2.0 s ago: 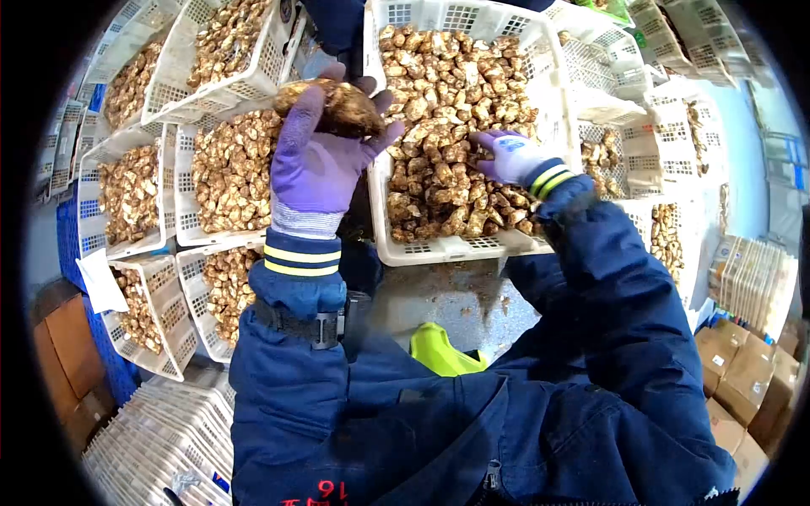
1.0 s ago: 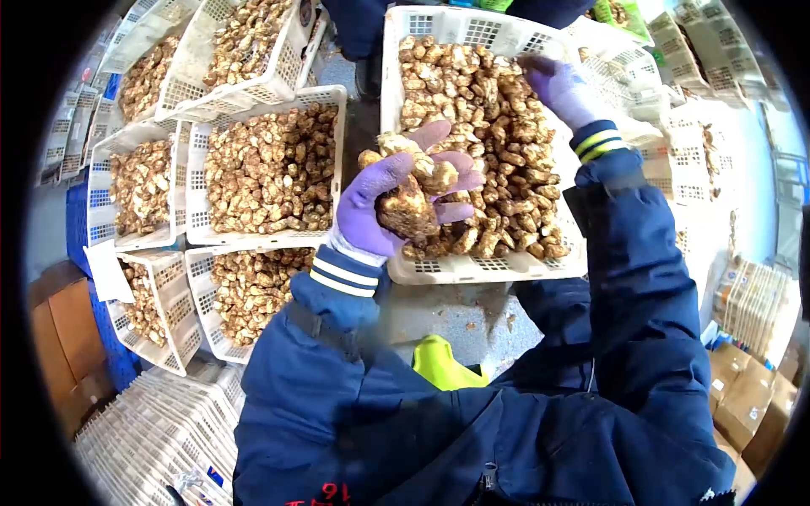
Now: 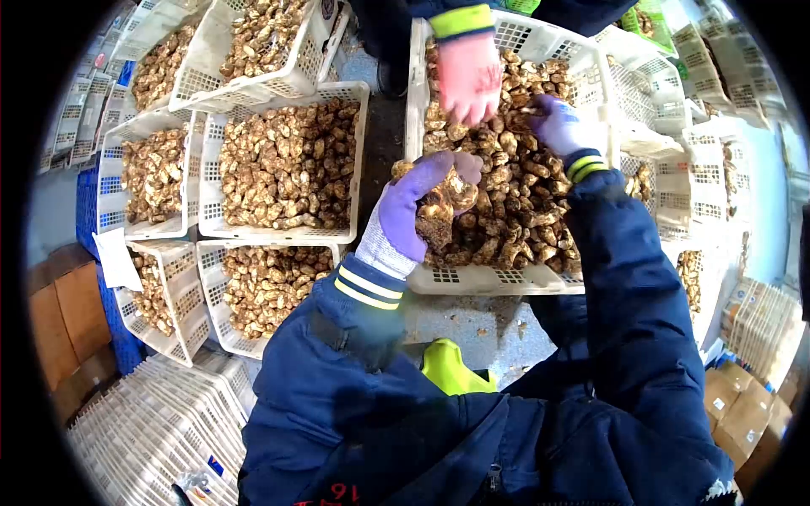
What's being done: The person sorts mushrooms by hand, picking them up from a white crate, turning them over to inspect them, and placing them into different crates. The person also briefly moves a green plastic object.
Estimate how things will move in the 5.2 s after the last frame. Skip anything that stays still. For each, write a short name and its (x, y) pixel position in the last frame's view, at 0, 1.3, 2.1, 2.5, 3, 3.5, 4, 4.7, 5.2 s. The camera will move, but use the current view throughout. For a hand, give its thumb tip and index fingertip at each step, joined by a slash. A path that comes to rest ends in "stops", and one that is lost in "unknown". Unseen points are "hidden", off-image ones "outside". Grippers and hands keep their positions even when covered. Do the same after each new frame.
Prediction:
bunch of large brown mushrooms: (438, 200) (402, 185) (241, 10) hidden hidden hidden hidden hidden hidden
small pale mushroom: (526, 113) (410, 131) hidden hidden hidden hidden hidden hidden hidden
plump tan mushroom: hidden hidden hidden hidden hidden (357, 173) (371, 188) (406, 202) (437, 224)
pale thick mushroom: hidden hidden hidden hidden hidden hidden hidden (430, 181) (477, 189)
left hand: (434, 158)/(465, 163) (396, 159)/(408, 137) (240, 89)/(296, 80) (330, 114)/(373, 100) (402, 151)/(425, 132) (356, 132)/(376, 121) (365, 145)/(394, 119) (412, 158)/(446, 137) (465, 186)/(492, 159)
right hand: (530, 116)/(534, 99) (452, 191)/(432, 163) (587, 273)/(577, 257) (536, 200)/(524, 179) (524, 141)/(526, 135) (498, 229)/(486, 210) (440, 224)/(435, 199) (488, 225)/(474, 213) (596, 206)/(557, 194)

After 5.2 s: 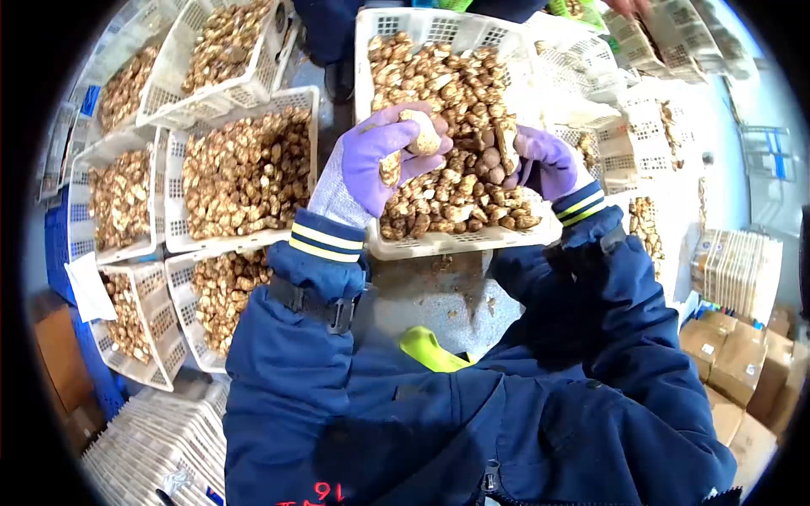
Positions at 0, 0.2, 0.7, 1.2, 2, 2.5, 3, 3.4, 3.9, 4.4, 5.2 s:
plump tan mushroom: (390, 167) (419, 172) (415, 176) (412, 162) (392, 160) (401, 156) (382, 149) (387, 162) (340, 143) (324, 144) (342, 151)
pale thick mushroom: (420, 133) (455, 137) (446, 140) (466, 142) (484, 132) hidden hidden hidden hidden hidden hidden
slender brown mushroom: (506, 145) (530, 158) (334, 53) hidden hidden hidden hidden hidden hidden hidden hidden
handful of tan mushrooms: hidden hidden hidden hidden hidden hidden hidden (472, 172) (357, 111) (340, 114) (351, 130)
left hand: (409, 126)/(430, 111) (450, 131)/(463, 115) (443, 133)/(451, 122) (417, 108)/(432, 122) (394, 112)/(413, 120) (386, 109)/(418, 100) (376, 120)/(397, 112) (380, 121)/(403, 115) (319, 97)/(361, 76) (294, 97)/(337, 75) (317, 101)/(346, 105)
right hand: (525, 136)/(492, 139) (554, 151)/(509, 145) (506, 63)/(494, 41) (494, 149)/(464, 134) (516, 134)/(485, 132) (504, 137)/(496, 121) (482, 211)/(482, 197) (474, 186)/(481, 175) (445, 164)/(433, 152) (431, 175)/(434, 174) (409, 170)/(415, 161)

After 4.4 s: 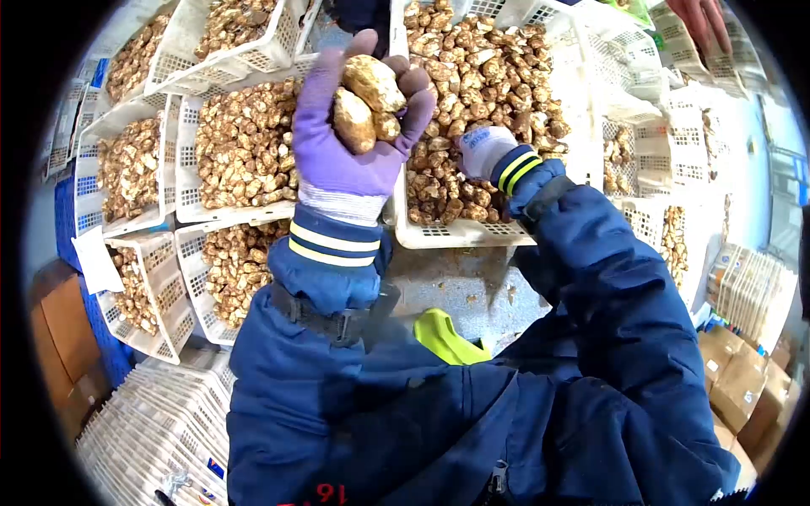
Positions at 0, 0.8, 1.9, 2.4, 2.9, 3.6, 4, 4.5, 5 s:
plump tan mushroom: (353, 121) (374, 128) (434, 165) (418, 168) (363, 129) (389, 136) (249, 13) hidden hidden
handful of tan mushrooms: (375, 86) (385, 105) (453, 139) (444, 120) (366, 75) (391, 98) outside hidden hidden
long brown mushroom: hidden hidden (551, 102) (467, 91) (377, 44) (405, 71) hidden hidden hidden
small brown mushroom: hidden hidden hidden hidden hidden (585, 136) (562, 168) (648, 188) (665, 194)
left hand: (317, 63)/(373, 38) (346, 68)/(381, 75) (452, 107)/(465, 85) (405, 80)/(464, 60) (317, 58)/(360, 33) (361, 80)/(392, 68) (159, 57)/(246, 3) (467, 40)/(461, 46) (529, 179)/(540, 155)
right hand: (468, 158)/(470, 156) (444, 150)/(450, 140) (550, 113)/(543, 96) (520, 71)/(501, 56) (509, 119)/(501, 110) (612, 132)/(577, 118) (567, 156)/(542, 143) (656, 166)/(635, 152) (681, 184)/(663, 159)

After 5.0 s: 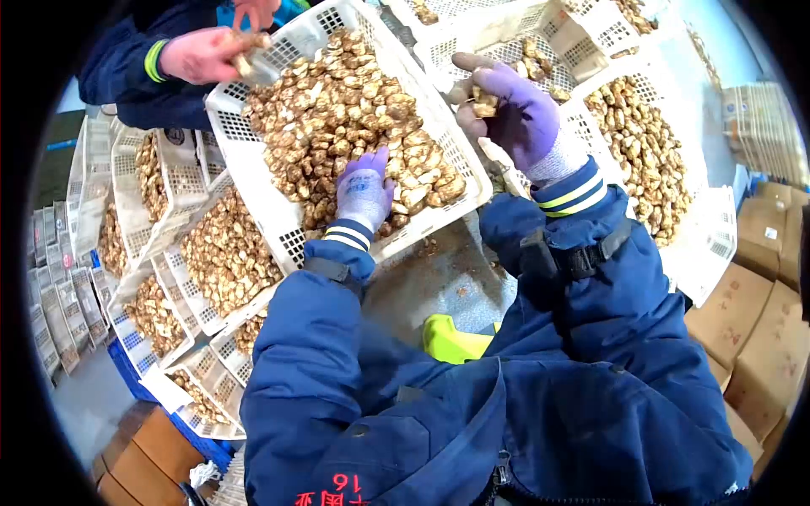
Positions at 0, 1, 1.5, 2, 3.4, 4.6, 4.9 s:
small brown mushroom: (483, 101) (498, 116) hidden hidden hidden hidden hidden
handful of brown mushrooms: hidden hidden (271, 177) (271, 228) (316, 162) (264, 212) (177, 256)
left hand: (388, 180)/(385, 151) (380, 169)/(362, 157) (246, 165)/(260, 129) (276, 221)/(285, 214) (288, 139)/(325, 122) (249, 206)/(258, 171) (161, 250)/(156, 239)
right hand: (486, 73)/(456, 64) (477, 92)/(458, 92) (432, 174)/(410, 168) (385, 197)/(374, 182) (437, 163)/(436, 154) (328, 119)/(314, 130) (330, 124)/(315, 134)

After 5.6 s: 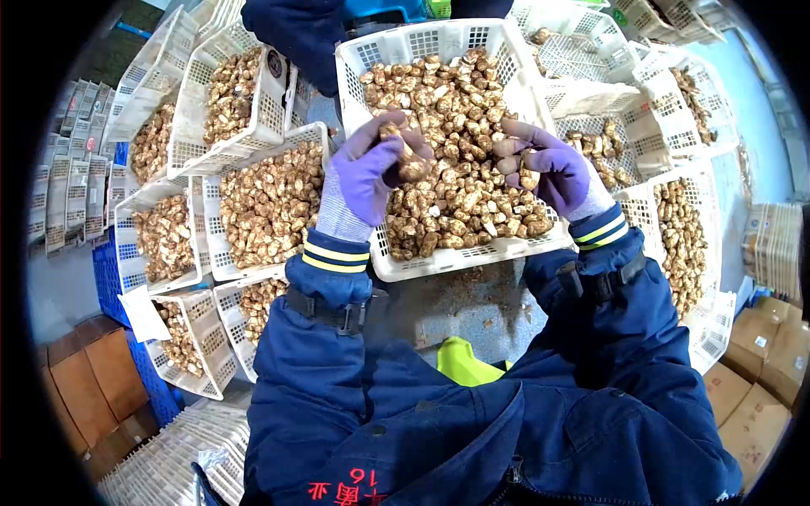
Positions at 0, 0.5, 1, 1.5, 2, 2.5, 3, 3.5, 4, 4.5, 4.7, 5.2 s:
small tan mushroom: (528, 173) (520, 170) (486, 197) (431, 159) (420, 152) (402, 140) hidden hidden hidden hidden hidden hidden
handful of stubby mushrooms: hidden hidden hidden hidden hidden (429, 114) (407, 184) (340, 154) (283, 163) (279, 169) (284, 165) (297, 162)
left hand: (395, 140)/(407, 119) (296, 122)/(317, 103) (498, 176)/(501, 178) (434, 155)/(443, 147) (488, 205)/(468, 190) (391, 101)/(437, 76) (414, 170)/(424, 159) (333, 129)/(348, 117) (248, 136)/(274, 129) (251, 146)/(273, 136) (255, 139)/(274, 128) (257, 148)/(293, 110)
right hand: (535, 157)/(506, 127) (524, 149)/(500, 134) (495, 184)/(472, 140) (562, 155)/(560, 147) (585, 178)/(579, 169) (536, 179)/(533, 165) (494, 174)/(494, 162) (517, 115)/(514, 101) (470, 204)/(456, 176) (404, 143)/(386, 131) (414, 155)/(401, 144) (350, 83)/(344, 61)

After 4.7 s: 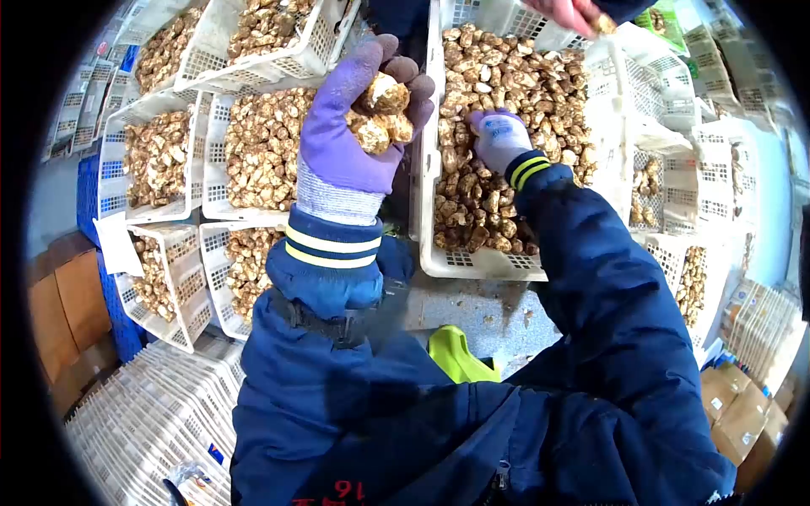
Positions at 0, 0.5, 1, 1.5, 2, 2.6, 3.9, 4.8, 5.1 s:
handful of stubby mushrooms: (381, 113) (411, 118) (415, 116) (560, 185) (573, 216) (220, 109) hidden hidden hidden
mottled brown mushroom: hidden hidden (513, 107) (608, 180) (604, 172) hidden hidden hidden hidden
round tan mushroom: hidden hidden hidden hidden hidden hidden (466, 152) (457, 166) (482, 191)
left hand: (348, 60)/(382, 55) (361, 75)/(425, 42) (382, 78)/(434, 51) (542, 131)/(579, 125) (581, 173)/(594, 162) (174, 136)/(261, 68) (476, 121)/(483, 95) (475, 128)/(489, 91) (509, 144)/(517, 130)
right hand: (486, 138)/(473, 120) (511, 45)/(500, 13) (537, 126)/(519, 95) (610, 200)/(612, 160) (613, 193)/(615, 169) (634, 174)/(626, 159) (553, 139)/(561, 130) (526, 213)/(527, 207) (566, 171)/(564, 162)

